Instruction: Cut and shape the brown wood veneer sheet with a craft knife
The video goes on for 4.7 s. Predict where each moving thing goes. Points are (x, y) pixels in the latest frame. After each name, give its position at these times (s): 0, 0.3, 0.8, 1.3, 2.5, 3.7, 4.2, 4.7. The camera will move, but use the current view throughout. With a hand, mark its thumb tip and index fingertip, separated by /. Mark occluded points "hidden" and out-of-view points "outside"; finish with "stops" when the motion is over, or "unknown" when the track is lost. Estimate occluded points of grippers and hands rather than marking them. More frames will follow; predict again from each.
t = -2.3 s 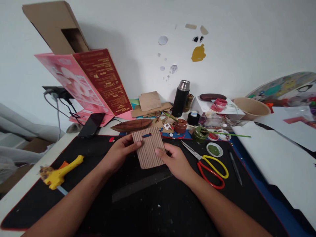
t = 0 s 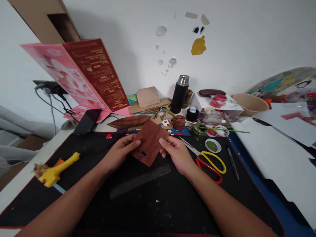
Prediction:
brown wood-grain cardboard sheet with slot: (150, 142) (153, 137) (153, 135) (144, 130) (151, 134) (153, 154) (153, 153) (151, 152)
left hand: (142, 141)/(145, 142) (146, 147)/(146, 152) (143, 140)/(140, 147) (135, 135)/(134, 139) (138, 138)/(137, 144) (145, 148)/(146, 149) (146, 150)/(147, 151) (146, 151)/(148, 152)
right hand: (160, 139)/(160, 147) (163, 134)/(165, 144) (161, 137)/(163, 145) (163, 134)/(161, 143) (165, 133)/(166, 142) (154, 148)/(151, 148) stops

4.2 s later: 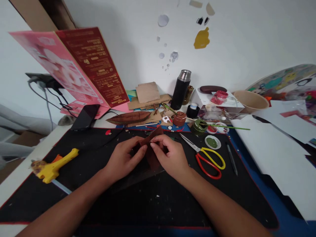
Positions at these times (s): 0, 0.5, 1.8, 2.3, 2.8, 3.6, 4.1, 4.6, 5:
brown wood-grain cardboard sheet with slot: (154, 149) (152, 148) (151, 147) (152, 147) (152, 148) (153, 147) (134, 127) (142, 137) (149, 127)
left hand: (147, 146)/(148, 147) (147, 147)/(148, 148) (144, 143)/(148, 141) (146, 146)/(149, 145) (147, 147)/(151, 142) (144, 143)/(148, 142) (119, 122)/(120, 122) (127, 126)/(128, 128) (136, 130)/(136, 133)
right hand: (153, 144)/(151, 143) (152, 144)/(151, 145) (154, 142)/(154, 144) (154, 143)/(152, 143) (153, 144)/(152, 145) (158, 140)/(161, 141) (158, 138)/(162, 144) (156, 139)/(157, 141) (162, 132)/(159, 138)

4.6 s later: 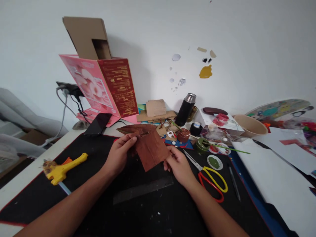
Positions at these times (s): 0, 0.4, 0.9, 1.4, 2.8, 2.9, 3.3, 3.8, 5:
brown wood-grain cardboard sheet with slot: (150, 149) (157, 141) (155, 154) (159, 141) (149, 133) (148, 132) (156, 138) (156, 139) (161, 143)
left hand: (139, 137)/(138, 140) (146, 142)/(144, 144) (143, 142)/(141, 145) (148, 144)/(144, 146) (147, 144)/(143, 150) (148, 144)/(143, 150) (156, 153)/(153, 155) (157, 157)/(155, 157) (153, 159)/(153, 160)
right hand: (163, 153)/(162, 155) (169, 147)/(165, 151) (164, 152)/(162, 156) (172, 145)/(168, 155) (173, 145)/(173, 149) (170, 148)/(170, 151) (160, 155)/(159, 154) (159, 156)/(157, 155) (159, 159)/(159, 159)

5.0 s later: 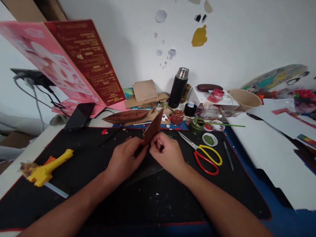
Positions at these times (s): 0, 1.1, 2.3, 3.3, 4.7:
brown wood-grain cardboard sheet with slot: (153, 128) (148, 126) (134, 123) (137, 125) (141, 129)
left hand: (146, 146)/(146, 146) (150, 144)/(151, 143) (141, 136)/(141, 142) (145, 138)/(143, 144) (147, 141)/(148, 146)
right hand: (153, 144)/(153, 145) (153, 144)/(154, 143) (157, 136)/(161, 142) (154, 136)/(154, 144) (152, 138)/(154, 143)

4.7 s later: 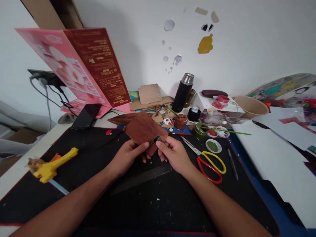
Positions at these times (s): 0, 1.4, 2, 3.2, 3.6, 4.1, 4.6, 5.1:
brown wood-grain cardboard sheet with slot: (145, 132) (146, 133) (145, 133) (160, 126) (160, 128) (158, 129) (154, 130) (149, 133)
left hand: (150, 144)/(151, 150) (150, 147)/(151, 146) (148, 145)/(148, 146) (151, 157)/(150, 156) (153, 161)/(151, 163) (125, 130)/(128, 129) (133, 127)/(133, 121) (142, 135)/(139, 135)
right hand: (156, 141)/(157, 147) (155, 146)/(161, 153) (153, 147)/(161, 154) (166, 135)/(166, 141) (165, 136)/(169, 144) (164, 137)/(165, 143) (162, 139)/(165, 147) (158, 142)/(157, 146)

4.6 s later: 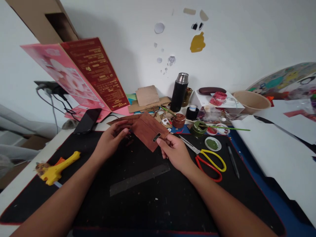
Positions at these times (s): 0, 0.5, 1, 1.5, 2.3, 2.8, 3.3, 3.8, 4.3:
brown wood-grain cardboard sheet with slot: (150, 131) (145, 134) (143, 132) (144, 133) (143, 133) (142, 131) (143, 131) (145, 133) (146, 133)
left hand: (129, 129)/(130, 123) (138, 136)/(137, 137) (138, 136)/(137, 135) (137, 135)/(136, 135) (136, 136)/(136, 135) (135, 135)/(134, 133) (136, 135)/(135, 133) (137, 136)/(137, 136) (138, 136)/(138, 138)
right hand: (157, 139)/(162, 147) (153, 143)/(154, 146) (157, 137)/(160, 145) (156, 139)/(157, 144) (159, 135)/(161, 144) (159, 136)/(161, 142) (155, 138)/(159, 145) (156, 137)/(156, 142) (157, 137)/(158, 142)

